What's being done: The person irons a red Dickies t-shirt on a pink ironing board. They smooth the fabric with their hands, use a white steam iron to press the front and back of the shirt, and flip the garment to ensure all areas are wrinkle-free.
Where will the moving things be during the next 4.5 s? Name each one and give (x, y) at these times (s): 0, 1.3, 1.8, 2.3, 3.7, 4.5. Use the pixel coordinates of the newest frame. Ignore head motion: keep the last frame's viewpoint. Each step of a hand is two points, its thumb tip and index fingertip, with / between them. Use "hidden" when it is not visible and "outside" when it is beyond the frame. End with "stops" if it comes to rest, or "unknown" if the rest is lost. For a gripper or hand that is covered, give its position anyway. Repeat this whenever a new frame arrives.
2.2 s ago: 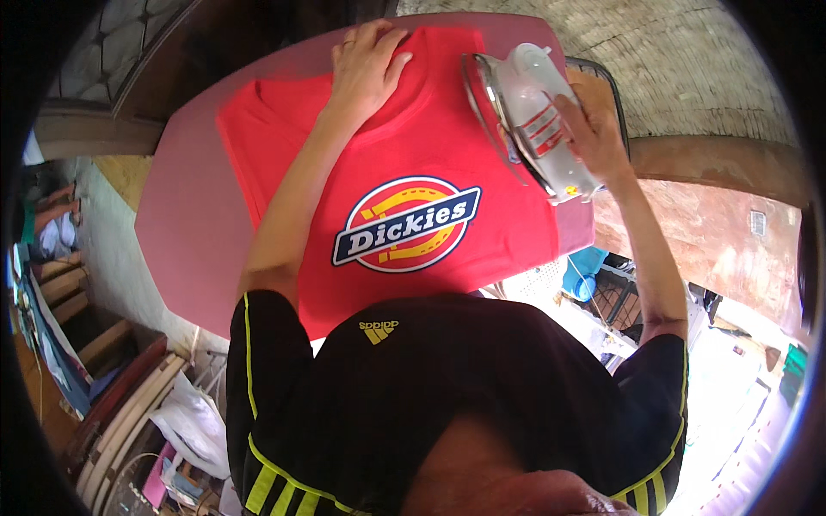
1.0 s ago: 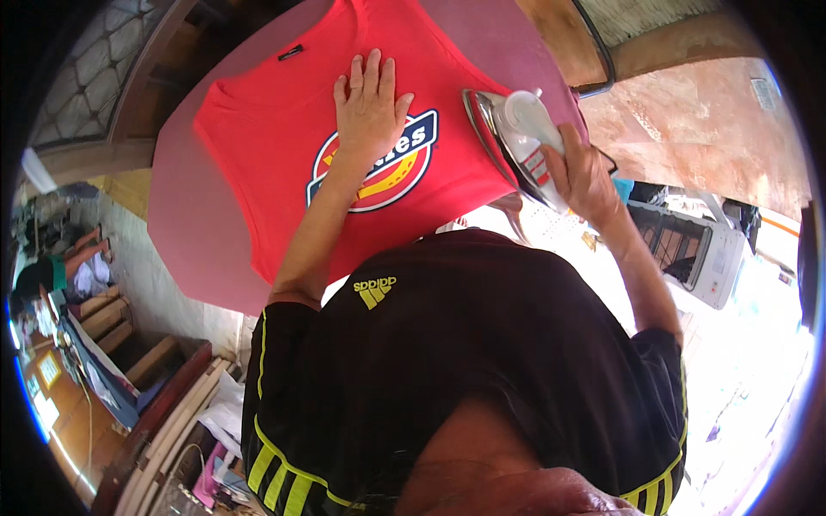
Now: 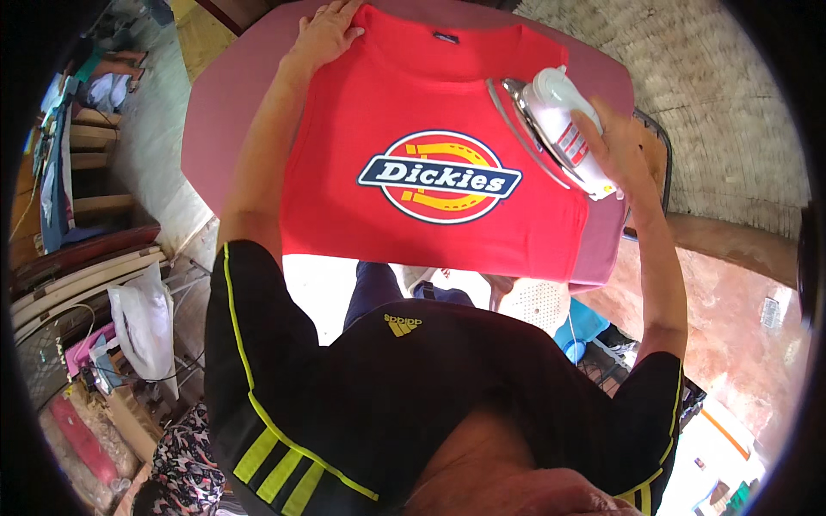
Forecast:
white steam iron: (558, 132) (385, 63) (407, 44) (378, 65) (646, 48) (504, 87)
left hand: (361, 28)/(353, 8) (324, 27)/(327, 24) (326, 21)/(326, 23) (283, 141)/(265, 139) (465, 143)/(465, 111) (386, 53)/(375, 23)
right hand: (577, 117)/(584, 117) (379, 19)/(405, 23) outside (344, 34)/(361, 25) (689, 27)/(683, 3) (527, 86)/(532, 72)

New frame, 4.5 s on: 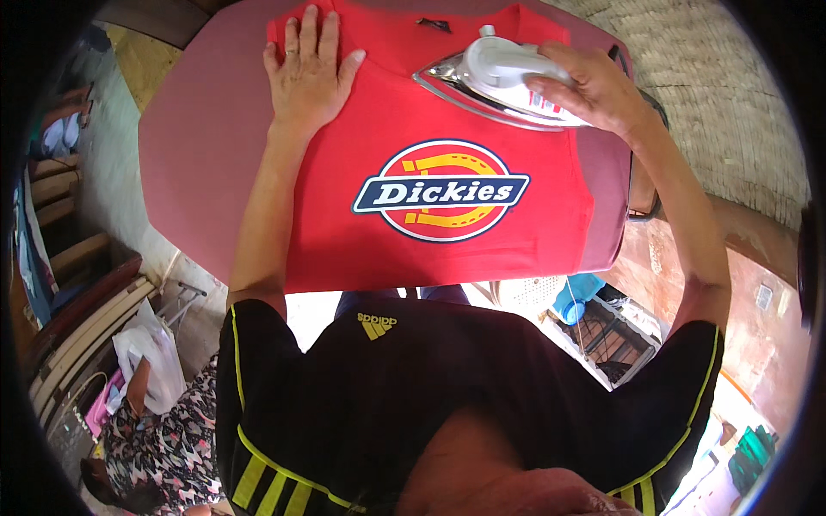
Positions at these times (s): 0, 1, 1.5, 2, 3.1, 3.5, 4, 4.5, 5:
white steam iron: (506, 85) (480, 97) (513, 63) (487, 37) (648, 221) (637, 164) (651, 166) (664, 176) (664, 176)
red Dickies sleeveless shirt: (441, 191) (441, 191) (441, 191) (441, 191) (441, 191) (441, 191) (420, 169) (446, 190) (555, 430)
left hand: (355, 49)/(336, 14) (339, 47)/(325, 15) (341, 49)/(327, 16) (345, 53)/(332, 18) (539, 240)/(554, 205) (453, 294)/(455, 290) (285, 259)/(256, 252) (265, 268)/(262, 266) (303, 408)/(309, 396)
right hand: (536, 85)/(537, 64) (494, 106)/(504, 74) (526, 46)/(540, 40) (479, 3)/outside (679, 216)/(669, 219) (668, 143)/(658, 140) (674, 171)/(693, 165) (579, 245)/(583, 239) (610, 418)/(616, 415)

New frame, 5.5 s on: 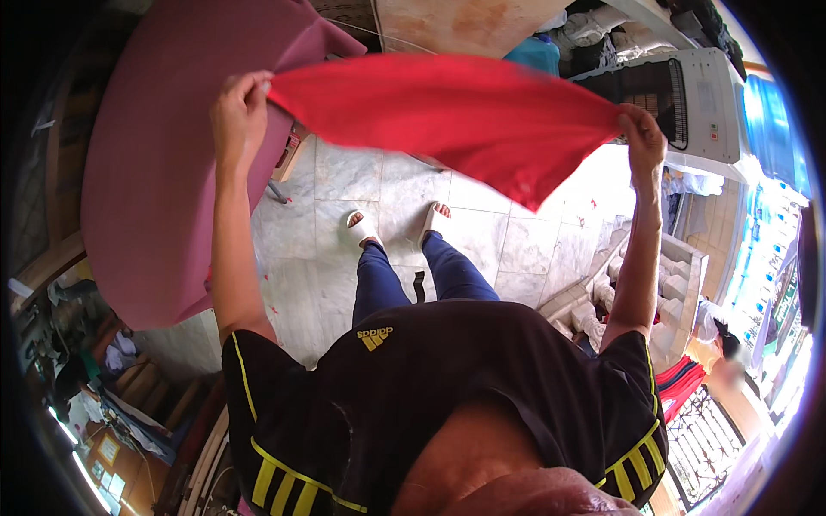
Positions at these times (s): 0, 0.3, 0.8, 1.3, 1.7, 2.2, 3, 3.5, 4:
red Dickies sleeveless shirt: (452, 114) (458, 80) (440, 124) (433, 113) stops
red Dickies sleeveless shirt: hidden hidden hidden hidden hidden hidden (195, 262) (198, 257) (207, 296)
left hand: (260, 89)/(263, 80) (288, 110)/(290, 101) (339, 158)/(333, 155) (393, 152)/(384, 131) (416, 221)/(412, 202) (350, 282)/(346, 278) (229, 282)/(230, 285) (221, 267)/(229, 272) (211, 283)/(213, 280)
right hand: (622, 119)/(622, 107) (602, 165)/(605, 160) (517, 186)/(520, 183) (500, 207)/(504, 196) (409, 221)/(377, 215) (171, 454)/(173, 451) (170, 248)/(160, 244) (164, 254)/(156, 231) (177, 276)/(160, 263)

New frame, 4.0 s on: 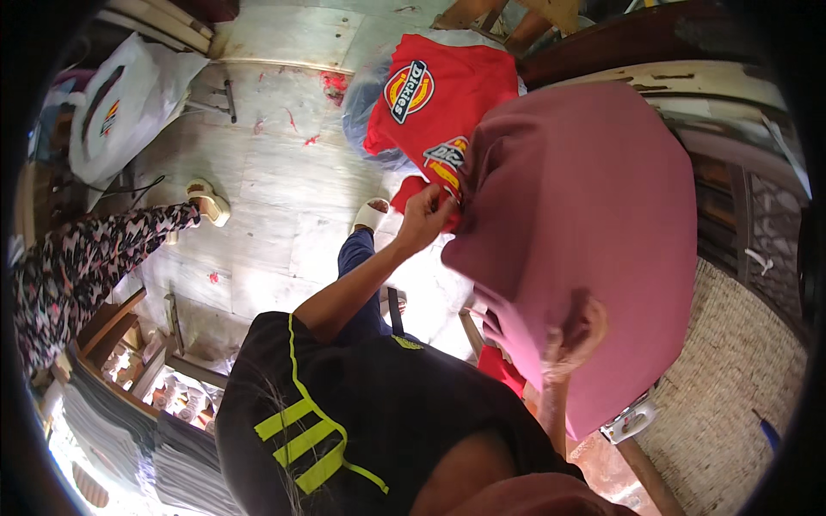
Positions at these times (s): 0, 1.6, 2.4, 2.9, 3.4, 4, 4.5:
red Dickies sleeveless shirt: (436, 181) (649, 306) (669, 337) (689, 374) (330, 492) (140, 513) (357, 391)
left hand: (453, 201)/(452, 202) (589, 280)/(605, 269) (650, 155)/(684, 153) (363, 390)/(403, 404) outside unknown
right hand: (546, 327)/(578, 306) (616, 376)/(625, 370) (669, 421)/(676, 417) (760, 423)/(767, 424) (602, 454)/(573, 460) unknown

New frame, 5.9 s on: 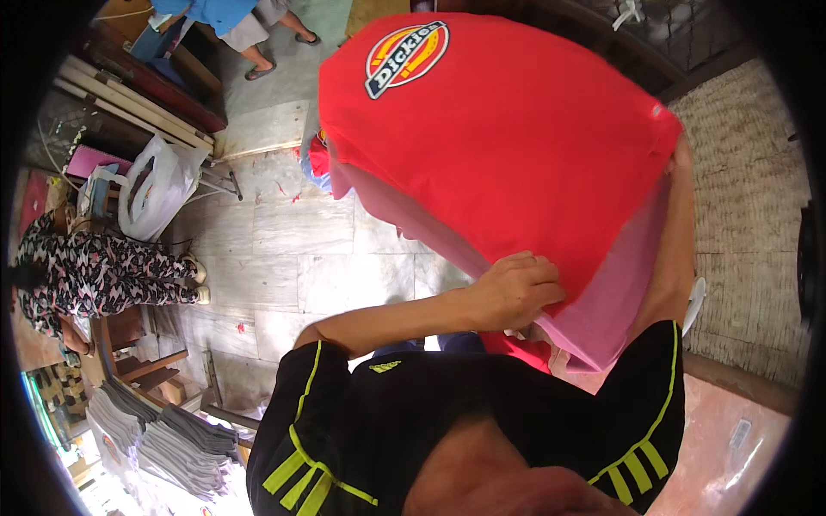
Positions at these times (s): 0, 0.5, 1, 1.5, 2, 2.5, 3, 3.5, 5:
red Dickies sleeveless shirt: (503, 148) (505, 176) (539, 187) (547, 202) (555, 211) (534, 194) (534, 194) (521, 165) (498, 181)
left hand: (538, 307)/(562, 295) (528, 304)/(567, 286) (556, 338)/(597, 318) (647, 197)/(660, 204) (669, 200)/(670, 200) (656, 212)/(657, 204) (512, 217)/(506, 167) (343, 78)/(321, 71) (417, 191)/(427, 181)
right hand: (678, 119)/(661, 111) (664, 124)/(668, 121) (693, 168)/(687, 166) (600, 320)/(611, 315) (576, 331)/(586, 335) (614, 328)/(620, 324) (614, 240)/(629, 222) (620, 243)/(632, 226) (620, 243)/(633, 226)

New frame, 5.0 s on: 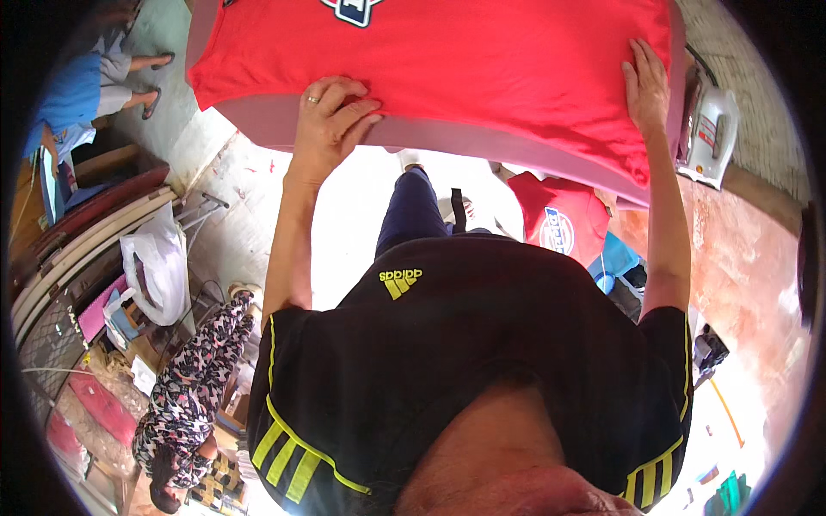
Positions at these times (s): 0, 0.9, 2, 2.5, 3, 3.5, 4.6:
red Dickies sleeveless shirt: (452, 52) (488, 16) (488, 16) (552, 25) (587, 38) (579, 40) outside
left hand: (371, 117)/(373, 103) (495, 62)/(484, 11) outside outside outside outside (233, 64)/(213, 67)
right hand: (623, 62)/(629, 39) (596, 86)/(627, 69) outside (640, 117)/(668, 111) (636, 161)/(641, 163) (643, 165)/(656, 159) (482, 16)/outside

